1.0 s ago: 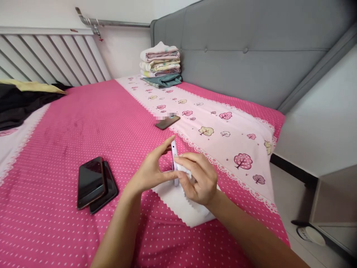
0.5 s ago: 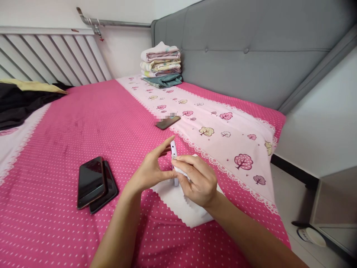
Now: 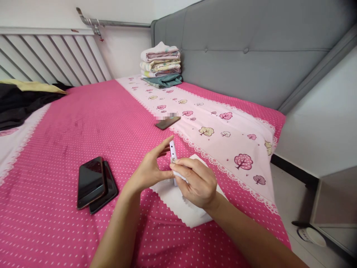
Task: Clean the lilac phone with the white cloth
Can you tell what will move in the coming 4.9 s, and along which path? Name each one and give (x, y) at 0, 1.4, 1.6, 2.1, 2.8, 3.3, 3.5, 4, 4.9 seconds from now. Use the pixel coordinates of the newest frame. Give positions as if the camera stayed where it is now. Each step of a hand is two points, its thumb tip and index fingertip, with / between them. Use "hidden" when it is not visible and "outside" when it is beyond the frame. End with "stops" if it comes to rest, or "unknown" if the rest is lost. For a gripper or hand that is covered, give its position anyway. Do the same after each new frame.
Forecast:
lilac phone: hidden (171, 159) (171, 159) (177, 159) (182, 167) (180, 165) (183, 169) (184, 173) (182, 171)
small white wipe: (180, 176) (179, 182) (184, 182) (190, 173) (195, 168) (186, 178) (189, 174) (193, 174) (194, 162)
right hand: (179, 171)/(170, 167) (178, 178)/(170, 177) (178, 179)/(172, 176) (188, 167)/(178, 162) (193, 163)/(184, 159) (188, 166)/(178, 164) (190, 160)/(180, 159) (195, 156)/(185, 152) (191, 155)/(183, 152)

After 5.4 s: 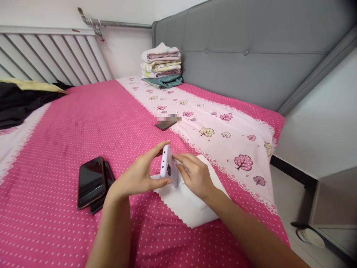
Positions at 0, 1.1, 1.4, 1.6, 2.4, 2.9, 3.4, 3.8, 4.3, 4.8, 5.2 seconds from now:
lilac phone: (168, 165) (164, 163) (165, 162) (165, 161) (163, 155) (165, 156) (164, 156) (167, 153) (173, 157) stops
small white wipe: (180, 165) (179, 171) (181, 175) (182, 175) (181, 174) (183, 177) (183, 175) (186, 168) (186, 165) (187, 165) (188, 169)
left hand: (172, 180)/(171, 142) (165, 177)/(162, 139) (167, 174)/(161, 139) (167, 170)/(160, 140) (170, 157)/(156, 139) (166, 154)/(152, 139) (165, 149)/(150, 139) (173, 154)/(158, 135) (175, 153)/(165, 133) (178, 155)/(168, 134) (175, 153)/(167, 134)
right hand: (181, 164)/(172, 157) (172, 172)/(167, 168) (177, 177)/(173, 176) (178, 175)/(173, 177) (175, 173)/(173, 173) (180, 180)/(177, 179) (180, 176)/(177, 176) (178, 167)/(176, 166) (185, 161)/(183, 158) (185, 162)/(178, 156) (183, 164)/(177, 163)

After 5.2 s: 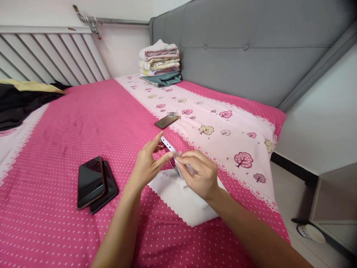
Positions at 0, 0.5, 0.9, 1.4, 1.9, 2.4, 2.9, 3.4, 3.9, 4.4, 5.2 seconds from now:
small white wipe: (187, 168) (185, 165) (183, 163) (186, 165) (190, 162) (185, 165) stops
left hand: (173, 152)/(165, 132) (170, 150)/(168, 133) (172, 151)/(168, 133) (169, 150)/(164, 133) (175, 154)/(161, 133) (174, 152)/(160, 132) (170, 150)/(157, 133) (175, 152)/(162, 133) (170, 150)/(158, 134) (177, 154)/(165, 133) (175, 153)/(163, 134)
right hand: (182, 162)/(175, 162) (185, 161)/(181, 157) (183, 162)/(177, 160) (182, 163)/(177, 163) (188, 158)/(184, 159) (183, 160)/(177, 158) (182, 160)/(175, 162) (182, 159)/(178, 160) (182, 163)/(176, 163) (185, 159)/(180, 159) (186, 159)/(179, 158)

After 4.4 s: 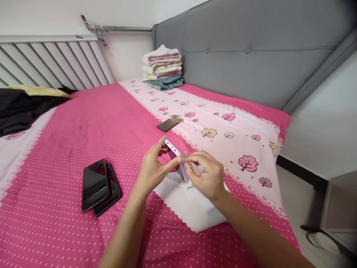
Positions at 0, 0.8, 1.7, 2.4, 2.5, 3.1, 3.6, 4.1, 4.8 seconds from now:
lilac phone: (177, 159) (176, 159) (173, 158) (171, 156) (172, 156) (172, 156) (169, 155) (167, 155) (166, 157)
small white wipe: (191, 168) (190, 169) (189, 169) (191, 173) (190, 171) (187, 169) (185, 173) (187, 175) (188, 178)
left hand: (181, 158)/(168, 136) (180, 156)/(167, 137) (175, 153)/(162, 137) (174, 153)/(161, 138) (175, 154)/(162, 139) (179, 153)/(163, 141) (172, 149)/(158, 139) (164, 146)/(156, 141) (157, 144)/(154, 143)
right hand: (189, 162)/(185, 162) (190, 162)/(184, 161) (186, 165)/(180, 166) (187, 169)/(183, 171) (187, 168)/(182, 169) (186, 167)/(180, 169) (184, 172)/(179, 175) (184, 174)/(180, 176) (187, 177)/(183, 181)

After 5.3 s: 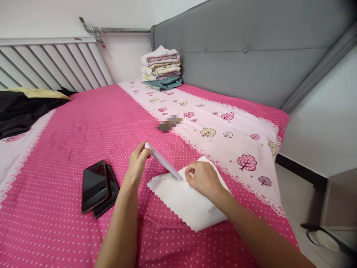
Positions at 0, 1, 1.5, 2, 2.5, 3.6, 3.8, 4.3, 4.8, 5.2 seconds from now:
lilac phone: (164, 161) (168, 164) (172, 166) (173, 167) (176, 168) (170, 164) (170, 164) (171, 163) (164, 170) (158, 179)
small white wipe: (190, 175) (183, 178) (187, 171) (188, 168) (186, 173) (185, 169) (185, 172) (185, 167) (186, 170) (185, 173)
left hand: (150, 146)/(151, 141) (164, 167)/(163, 140) (169, 178)/(173, 144) (170, 179)/(176, 145) (171, 182)/(176, 146) (163, 167)/(168, 144) (169, 166)/(169, 143) (173, 164)/(169, 140) (156, 148)/(151, 152) (156, 155)/(150, 165)
right hand: (190, 175)/(186, 176) (182, 178)/(177, 176) (181, 167)/(177, 167) (183, 166)/(179, 164) (186, 171)/(182, 171) (185, 169)/(181, 166) (184, 172)/(183, 167) (184, 165)/(179, 161) (189, 162)/(189, 154) (188, 169)/(184, 160)

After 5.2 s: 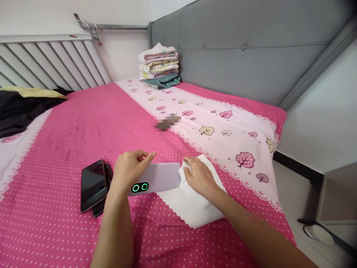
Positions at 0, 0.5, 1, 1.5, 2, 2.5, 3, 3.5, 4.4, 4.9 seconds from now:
lilac phone: (157, 178) (156, 186) (153, 182) (153, 154) (146, 150) (165, 157) (164, 153) (172, 154) (180, 155) (183, 156)
white cloth with zigzag edges: (189, 198) (189, 198) (189, 198) (201, 182) (199, 182) (197, 198) stops
small white wipe: (184, 171) (181, 173) (185, 167) hidden hidden hidden (185, 179) (199, 152) (198, 155) (197, 155)
left hand: (155, 154)/(148, 164) (160, 174)/(152, 183) (159, 166)/(152, 175) (147, 146)/(145, 145) (136, 142)/(132, 143) (160, 153)/(151, 137) (167, 156)/(158, 140) (171, 164)/(171, 141) (176, 167)/(178, 142) (177, 168)/(182, 145)
right hand: (187, 167)/(183, 158) (184, 172)/(175, 167) (188, 168)/(180, 162) (165, 209)/(168, 189) (193, 157)/(191, 157) (181, 170)/(178, 166) (185, 190)/(178, 178) (203, 142)/(198, 143) (200, 150)/(192, 144) (197, 152)/(188, 144)

